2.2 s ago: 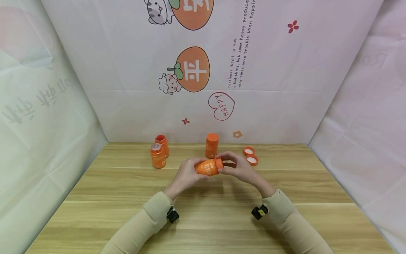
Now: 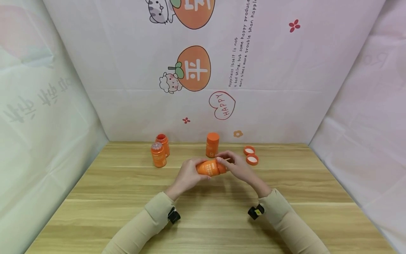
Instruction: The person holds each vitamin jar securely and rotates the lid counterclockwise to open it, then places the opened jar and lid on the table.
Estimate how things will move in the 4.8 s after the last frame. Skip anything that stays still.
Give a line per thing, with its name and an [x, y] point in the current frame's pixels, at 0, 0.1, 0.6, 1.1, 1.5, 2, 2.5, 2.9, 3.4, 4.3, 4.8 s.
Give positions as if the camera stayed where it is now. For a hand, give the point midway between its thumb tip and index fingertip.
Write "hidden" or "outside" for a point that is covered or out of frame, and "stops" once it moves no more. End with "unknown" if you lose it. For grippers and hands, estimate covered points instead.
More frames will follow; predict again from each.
right hand: [221, 158] [221, 159] [221, 160] [221, 161] [221, 161] [221, 163] [222, 166] [223, 168] [223, 168] [223, 160] [224, 161]

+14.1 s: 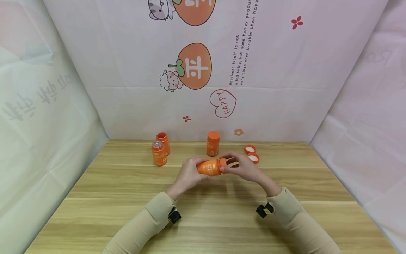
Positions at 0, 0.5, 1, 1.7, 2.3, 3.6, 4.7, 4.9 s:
orange vitamin jar: [208, 167] [208, 168] [207, 168] [208, 166] [207, 165] [193, 161] [181, 160] [179, 160]
orange jar lid: [223, 165] [224, 166] [223, 166] [225, 162] [229, 161] [234, 162] [241, 163] [242, 163]
left hand: [215, 169] [214, 170] [214, 169] [214, 168] [212, 167] [198, 163] [186, 162] [183, 162]
right hand: [224, 164] [225, 166] [224, 167] [227, 162] [230, 160] [237, 161] [243, 160] [244, 162]

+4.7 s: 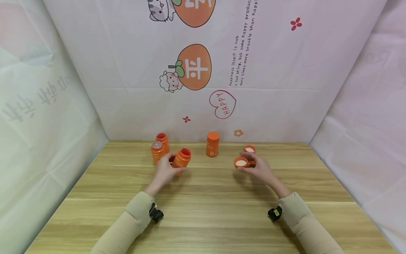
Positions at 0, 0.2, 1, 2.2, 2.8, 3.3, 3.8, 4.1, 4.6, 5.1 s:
orange vitamin jar: [181, 160] [179, 160] [170, 163] [162, 164] [159, 165] [157, 165] stops
orange jar lid: [241, 163] [242, 164] [247, 167] [252, 167] [254, 169] stops
left hand: [185, 162] [183, 162] [175, 164] [166, 164] [163, 165] [161, 165] [160, 165] stops
right hand: [243, 161] [244, 162] [249, 165] [255, 166] [256, 167] [257, 168] [259, 168] stops

